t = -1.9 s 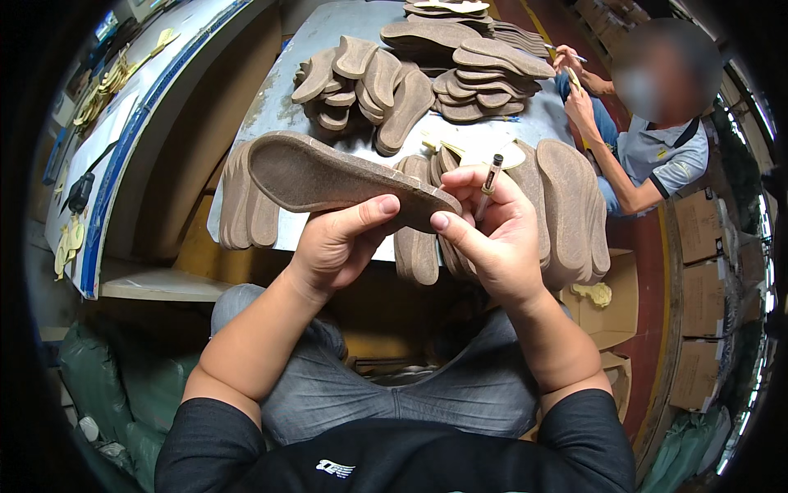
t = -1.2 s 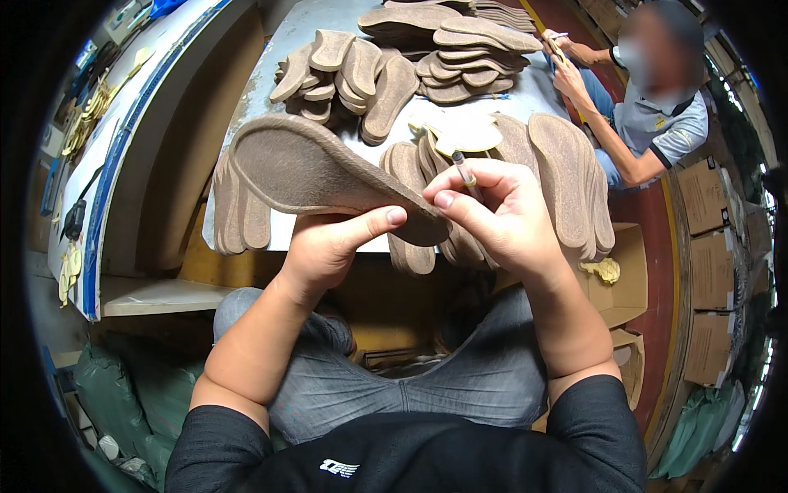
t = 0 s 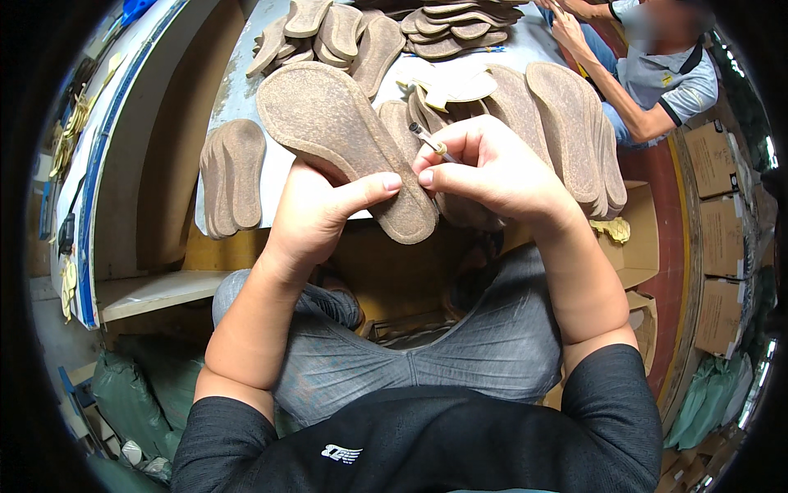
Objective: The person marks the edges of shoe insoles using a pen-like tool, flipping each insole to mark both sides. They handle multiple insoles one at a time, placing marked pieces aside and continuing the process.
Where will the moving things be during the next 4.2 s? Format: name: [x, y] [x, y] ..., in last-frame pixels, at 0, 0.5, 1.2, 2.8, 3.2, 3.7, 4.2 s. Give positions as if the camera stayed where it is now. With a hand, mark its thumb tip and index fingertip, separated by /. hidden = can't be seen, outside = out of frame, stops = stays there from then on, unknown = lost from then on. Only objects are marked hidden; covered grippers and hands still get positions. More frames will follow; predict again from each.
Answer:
clear pen with black ends: [438, 148] [436, 153] [427, 147] [422, 167] [428, 174] [427, 178] [424, 180]
left hand: [394, 182]/[391, 151] [397, 183]/[392, 148] [392, 176]/[389, 145] [383, 189]/[385, 138] [391, 198]/[389, 144] stops
right hand: [422, 179]/[424, 186] [417, 178]/[424, 186] [409, 172]/[410, 174] [408, 198]/[412, 206] [416, 206]/[417, 205] [425, 199]/[435, 195] [429, 197]/[427, 196]

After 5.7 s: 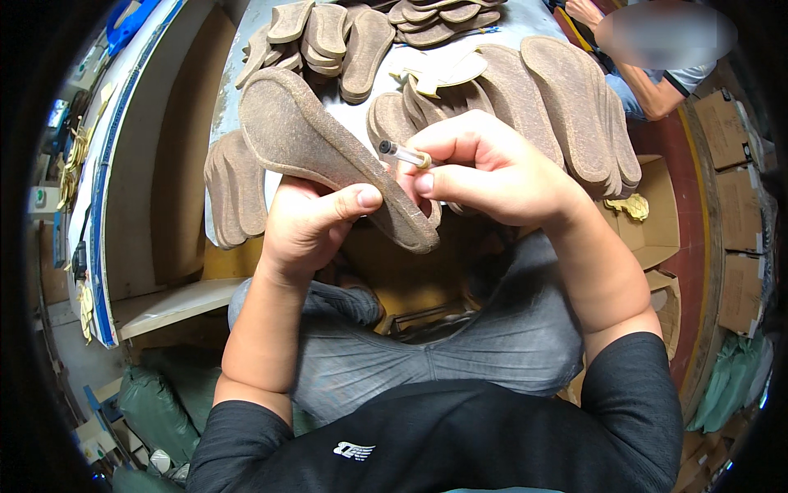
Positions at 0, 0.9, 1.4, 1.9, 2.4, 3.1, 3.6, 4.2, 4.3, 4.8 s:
brown cork insole: [337, 158] [303, 174] [310, 171] [315, 165] [316, 158] [352, 154] [366, 164] [363, 158] stops
clear pen with black ends: [420, 158] [428, 129] [432, 128] [431, 129] [428, 128] [442, 107] [442, 110] [423, 132] stops
left hand: [369, 190]/[380, 155] [384, 188]/[379, 163] [392, 190]/[389, 163] [393, 190]/[390, 164] [394, 187]/[392, 158] [382, 181]/[386, 137] [398, 198]/[394, 141] [376, 168]/[375, 120] [378, 170]/[376, 122] [387, 174]/[382, 125]
right hand: [419, 192]/[413, 204] [417, 173]/[412, 166] [425, 173]/[417, 165] [424, 180]/[417, 167] [421, 177]/[416, 166] [415, 129]/[407, 142] [411, 138]/[407, 150] [400, 168]/[402, 170] [402, 171]/[403, 170] [403, 162]/[399, 153]

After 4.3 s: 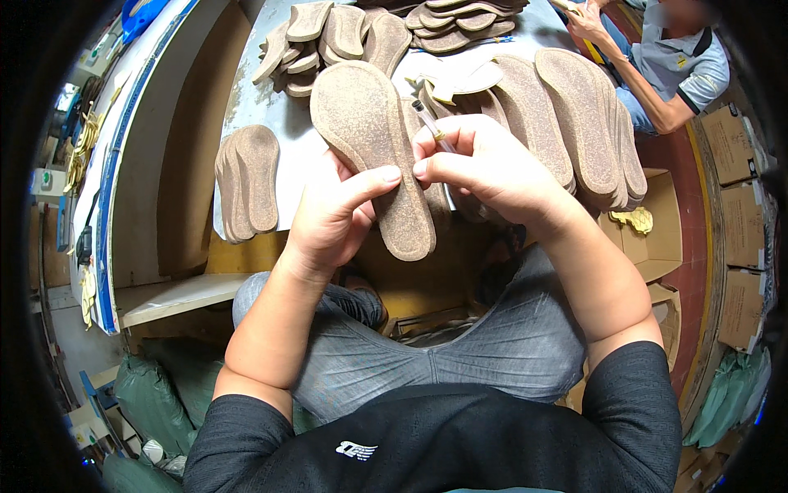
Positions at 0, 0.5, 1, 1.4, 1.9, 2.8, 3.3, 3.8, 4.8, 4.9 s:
brown cork insole: [379, 158] [383, 156] [387, 158] [387, 157] [386, 158] [396, 176] [394, 169] stops
left hand: [394, 172]/[392, 125] [403, 176]/[399, 129] [406, 180]/[399, 126] [404, 180]/[397, 128] [403, 183]/[399, 127] [395, 177]/[413, 141] [410, 177]/[409, 132] stops
right hand: [417, 174]/[417, 173] [418, 165]/[414, 157] [418, 155]/[410, 168] [422, 157]/[413, 169] [421, 168]/[427, 172] [428, 159]/[415, 166] [423, 173]/[430, 174] [424, 173]/[427, 178] [423, 175]/[426, 182] [422, 173]/[425, 185]

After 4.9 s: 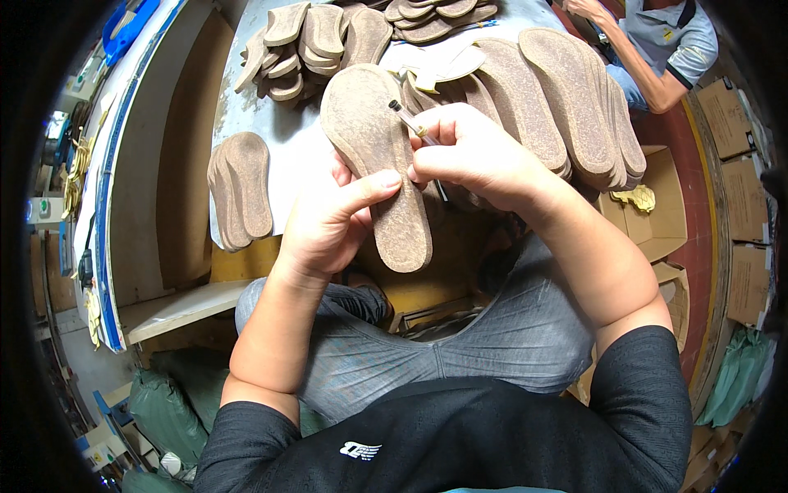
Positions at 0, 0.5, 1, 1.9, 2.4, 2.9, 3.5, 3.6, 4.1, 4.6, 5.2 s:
brown cork insole: [382, 164] [385, 163] [384, 163] [344, 136] [384, 102] [378, 104] [370, 151] [370, 157] [366, 166] [368, 169] [369, 177]
clear pen with black ends: [421, 133] [426, 130] [425, 129] [445, 106] [521, 57] [516, 59] [473, 84] [462, 93] [459, 105] [524, 74] [449, 169]
left hand: [394, 177]/[392, 128] [396, 178]/[393, 128] [396, 176]/[397, 129] [342, 147]/[344, 118] [248, 134]/[289, 86] [303, 128]/[299, 109] [371, 167]/[331, 109] [374, 174]/[351, 136] [377, 172]/[367, 159] [378, 175]/[373, 161] [383, 179]/[378, 163]
right hand: [408, 166]/[413, 178] [409, 163]/[408, 168] [409, 166]/[406, 163] [400, 154]/[399, 125] [476, 85]/[473, 52] [468, 93]/[470, 57] [428, 129]/[428, 105] [417, 141]/[418, 120] [414, 151]/[415, 132] [491, 62]/[468, 63] [399, 172]/[391, 150]

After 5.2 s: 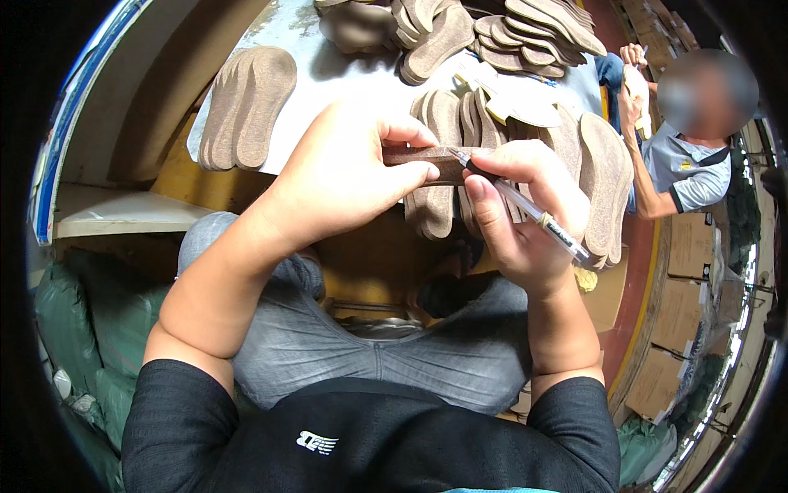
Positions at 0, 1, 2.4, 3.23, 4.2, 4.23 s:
brown cork insole: [425, 165] [416, 192] [414, 193] [423, 157] [434, 166] [435, 165]
clear pen with black ends: [520, 202] [520, 209] [524, 206] [525, 199] [559, 190] [560, 185]
right hand: [469, 180]/[478, 158] [468, 182]/[478, 168] [476, 182]/[480, 169] [479, 175]/[483, 156] [512, 164]/[517, 146] [518, 160]/[522, 142]

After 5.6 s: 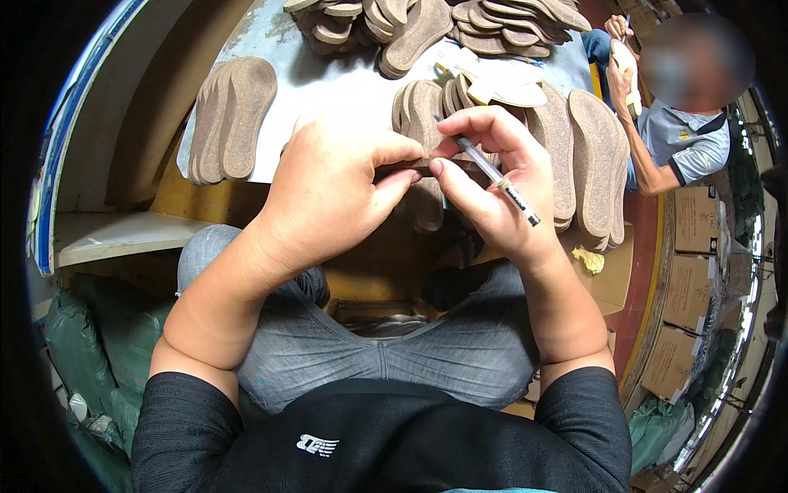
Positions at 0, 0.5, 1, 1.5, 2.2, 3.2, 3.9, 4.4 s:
brown cork insole: [410, 166] [413, 170] [414, 171] [406, 153] [409, 145] [385, 191] [362, 203] [361, 203]
clear pen with black ends: [490, 173] [488, 167] [498, 153] [503, 151] [527, 134] [506, 139] [490, 168] [491, 177]
left hand: [402, 172]/[410, 154] [404, 177]/[412, 157] [414, 182]/[409, 160] [400, 162]/[396, 151] [405, 153]/[401, 141] [412, 162]/[411, 153] [395, 171]/[391, 167] [395, 165]/[393, 164]
right hand: [438, 168]/[445, 130] [442, 158]/[440, 130] [452, 144]/[448, 127] [460, 159]/[463, 110] [466, 138]/[483, 99] [451, 150]/[457, 112] [440, 170]/[436, 144] [438, 167]/[445, 150]

